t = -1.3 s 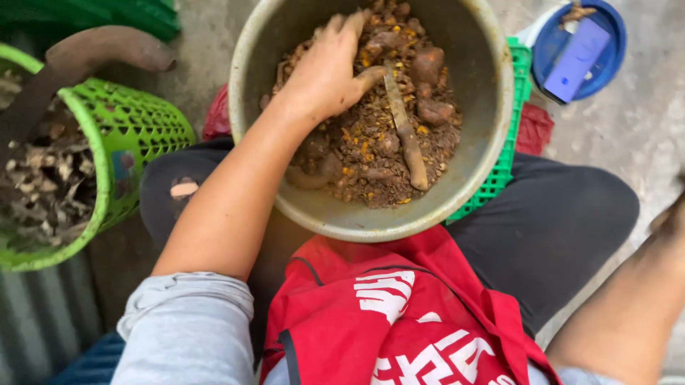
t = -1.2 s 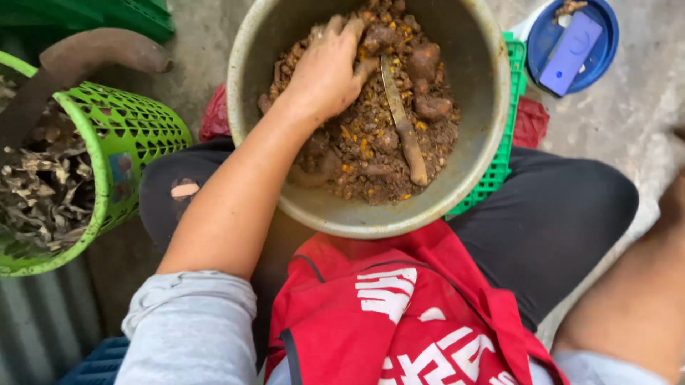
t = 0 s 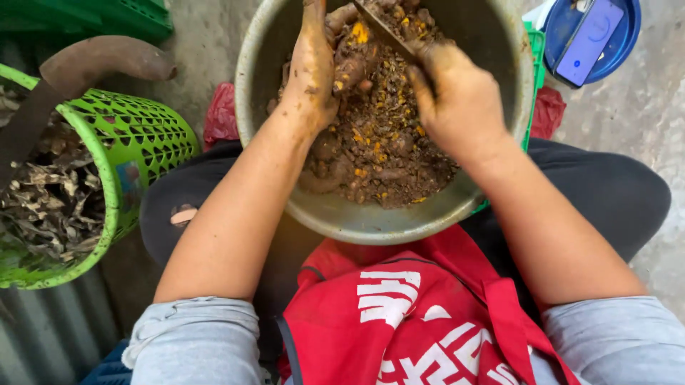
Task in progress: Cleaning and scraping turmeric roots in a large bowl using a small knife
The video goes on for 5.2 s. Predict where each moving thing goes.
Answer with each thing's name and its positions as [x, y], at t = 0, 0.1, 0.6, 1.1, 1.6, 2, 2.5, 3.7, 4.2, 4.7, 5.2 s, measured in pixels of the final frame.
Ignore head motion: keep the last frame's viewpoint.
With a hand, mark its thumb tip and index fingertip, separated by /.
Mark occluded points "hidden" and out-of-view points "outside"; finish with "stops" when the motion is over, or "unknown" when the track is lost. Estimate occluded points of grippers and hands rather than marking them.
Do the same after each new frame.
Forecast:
small knife with wooden handle: [407, 53] [402, 65] [404, 72] [382, 105] [413, 70] [419, 57] [397, 85] [411, 57] [407, 54] [393, 70] [404, 55]
large knobby turmeric root: [349, 51] [345, 52] [342, 54] [350, 49] [361, 54] [362, 56] [355, 39] [355, 61] [363, 66] [348, 57] [345, 56]
left hand: outside/[369, 4] outside/[362, 7] outside/[347, 11] outside/[358, 10] [342, 3]/[357, 40] [383, 83]/[353, 35] [369, 63]/[347, 18] [331, 29]/[335, 31] [350, 35]/[351, 53] [327, 20]/[340, 32] [331, 21]/[350, 41]
right hand: [413, 71]/[414, 52] [404, 84]/[410, 65] [405, 106]/[409, 84] [392, 122]/[399, 108] [409, 91]/[421, 88] [415, 82]/[420, 78] [407, 99]/[398, 74] [411, 72]/[421, 90] [409, 68]/[422, 69] [394, 83]/[408, 73] [416, 76]/[428, 101]

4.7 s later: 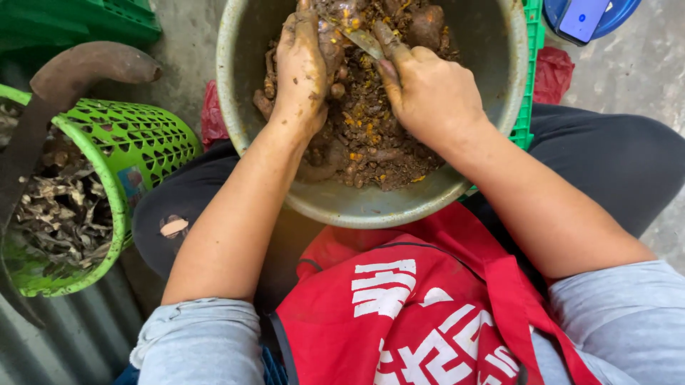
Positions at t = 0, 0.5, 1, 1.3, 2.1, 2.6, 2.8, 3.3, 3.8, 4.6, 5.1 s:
small knife with wooden handle: [378, 53] [385, 37] [405, 16] [380, 55] [393, 62] [375, 70] [386, 57] [386, 57] [410, 29] [436, 45] [421, 59]
large knobby turmeric root: [330, 45] [327, 44] [352, 66] [318, 45] [339, 67] [336, 53] [343, 45] [349, 55] [354, 44] [346, 38] [363, 69]
left hand: [303, 9]/[320, 20] [308, 10]/[331, 29] [335, 24]/[353, 37] [296, 12]/[314, 39] [325, 39]/[350, 64] [312, 17]/[327, 24] [346, 28]/[351, 40] [363, 59]/[336, 27] [367, 76]/[359, 32] [341, 73]/[331, 10] [385, 98]/[349, 59]
right hand: [380, 67]/[395, 55] [401, 58]/[416, 82] [407, 28]/[416, 44] [387, 64]/[403, 83] [398, 35]/[381, 81] [386, 79]/[399, 97] [391, 57]/[402, 69] [388, 63]/[400, 80] [420, 36]/[419, 37] [426, 59]/[444, 48] [424, 78]/[422, 54]

